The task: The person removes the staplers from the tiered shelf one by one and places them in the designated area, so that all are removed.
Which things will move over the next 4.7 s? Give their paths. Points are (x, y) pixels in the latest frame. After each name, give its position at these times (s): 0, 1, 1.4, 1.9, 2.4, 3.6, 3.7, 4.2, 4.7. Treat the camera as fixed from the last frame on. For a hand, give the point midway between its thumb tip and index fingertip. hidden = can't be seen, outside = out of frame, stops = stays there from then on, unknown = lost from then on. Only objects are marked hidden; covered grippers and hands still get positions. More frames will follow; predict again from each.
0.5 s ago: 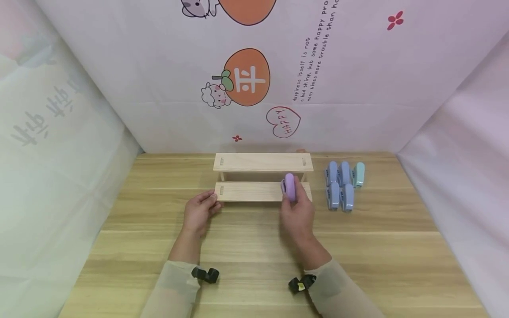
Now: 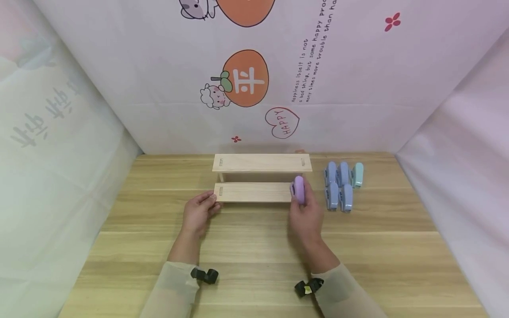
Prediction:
purple stapler: (299, 189) (323, 190) (331, 191) (346, 188) (356, 188) (364, 190) (364, 191) (364, 194) (362, 195)
right hand: (304, 187) (328, 187) (336, 187) (351, 186) (362, 186) (371, 189) (371, 190) (370, 193) (369, 194)

